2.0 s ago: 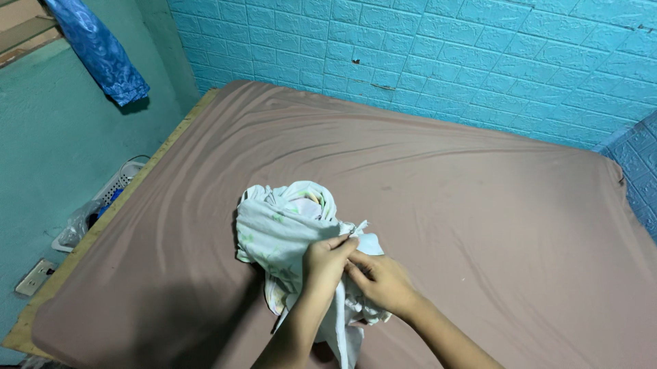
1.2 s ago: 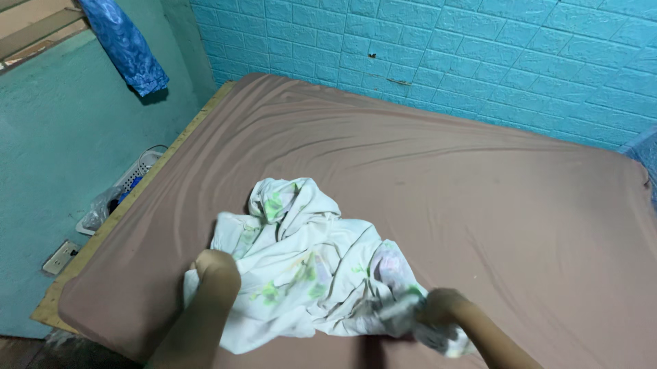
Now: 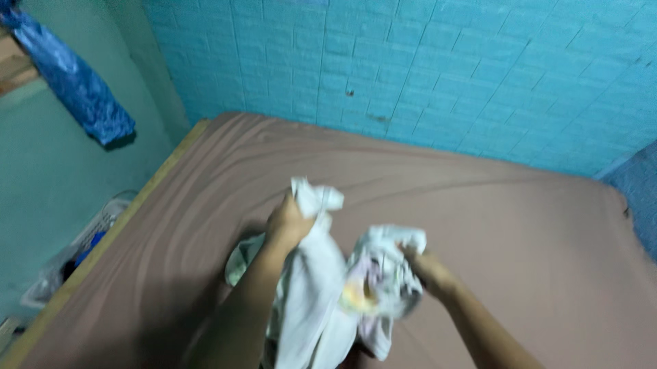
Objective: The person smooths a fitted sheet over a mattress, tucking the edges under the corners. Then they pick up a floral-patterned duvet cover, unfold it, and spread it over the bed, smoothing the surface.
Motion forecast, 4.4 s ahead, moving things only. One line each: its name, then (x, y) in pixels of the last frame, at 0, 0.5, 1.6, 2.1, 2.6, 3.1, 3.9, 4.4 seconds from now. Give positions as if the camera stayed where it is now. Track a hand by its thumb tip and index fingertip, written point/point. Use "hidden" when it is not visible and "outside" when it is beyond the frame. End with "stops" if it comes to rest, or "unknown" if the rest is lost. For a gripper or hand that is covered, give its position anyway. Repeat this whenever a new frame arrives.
white floral duvet cover: (328, 282) (402, 123) (371, 264) (451, 139) (421, 183) (352, 287) (341, 290) (355, 275)
left hand: (311, 210)/(294, 195) (298, 136)/(288, 99) (277, 308)/(275, 299) (436, 77)/(414, 38) (308, 158)/(292, 124) (223, 282)/(218, 252) outside/(386, 334) (364, 327)/(368, 322)
right hand: (400, 245)/(396, 253) (491, 196)/(499, 194) outside (572, 120)/(593, 102) (555, 283)/(571, 258) outside (386, 366)/(388, 343) (417, 347)/(404, 364)

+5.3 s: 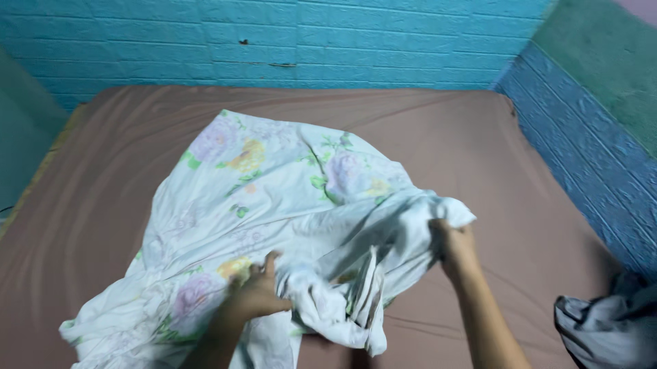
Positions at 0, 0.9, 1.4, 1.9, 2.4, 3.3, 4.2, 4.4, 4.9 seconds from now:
white floral duvet cover: (272, 231) (268, 225) (285, 221) (308, 232) (266, 190) (254, 200) (254, 224) (244, 228) (239, 247)
left hand: (287, 308)/(273, 258) (378, 246)/(374, 227) (352, 249)/(347, 238) (462, 306)/(451, 290) (290, 222)/(301, 205) (307, 264)/(301, 227) (337, 317)/(339, 298) (299, 303)/(303, 302) (236, 320)/(243, 302)
right hand: (434, 220)/(436, 210) (414, 232)/(386, 226) (475, 189)/(473, 180) (544, 217)/(570, 206) (377, 100)/(384, 76) (332, 224)/(352, 229) (329, 252)/(325, 257) (316, 265)/(316, 267) (322, 244)/(327, 231)

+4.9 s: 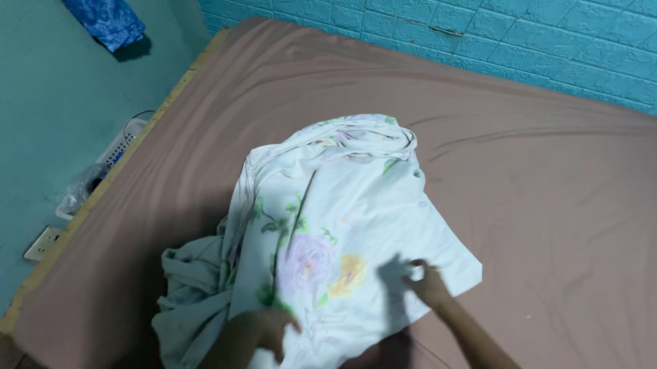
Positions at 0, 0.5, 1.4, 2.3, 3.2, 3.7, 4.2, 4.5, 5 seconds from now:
white floral duvet cover: (313, 246) (324, 224) (413, 252) (412, 246) (415, 295) (401, 315) (400, 289) (400, 274) outside
left hand: (285, 329)/(298, 310) (362, 261)/(374, 235) (472, 254)/(480, 220) (446, 190)/(433, 183) (412, 249)/(407, 235) (434, 252)/(439, 239) (458, 255)/(452, 239) (471, 246)/(458, 238) outside
right hand: (402, 278)/(411, 263) (454, 296)/(458, 287) (506, 344)/(521, 328) (485, 331)/(497, 312) outside/(558, 346) outside outside outside outside

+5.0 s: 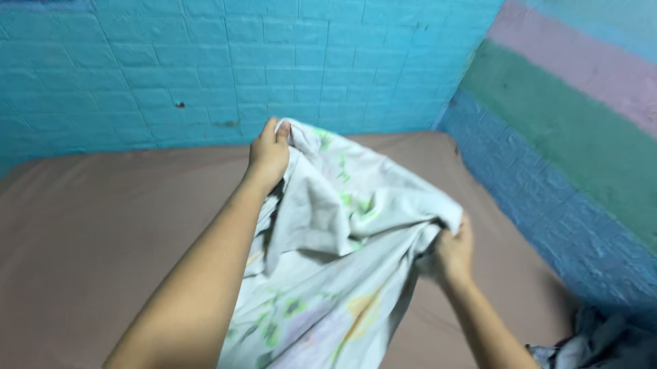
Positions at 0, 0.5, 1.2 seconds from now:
white floral duvet cover: (328, 251) outside outside
left hand: (285, 123)/(278, 120) (304, 201)/(293, 182) outside
right hand: (445, 232)/(446, 209) outside unknown

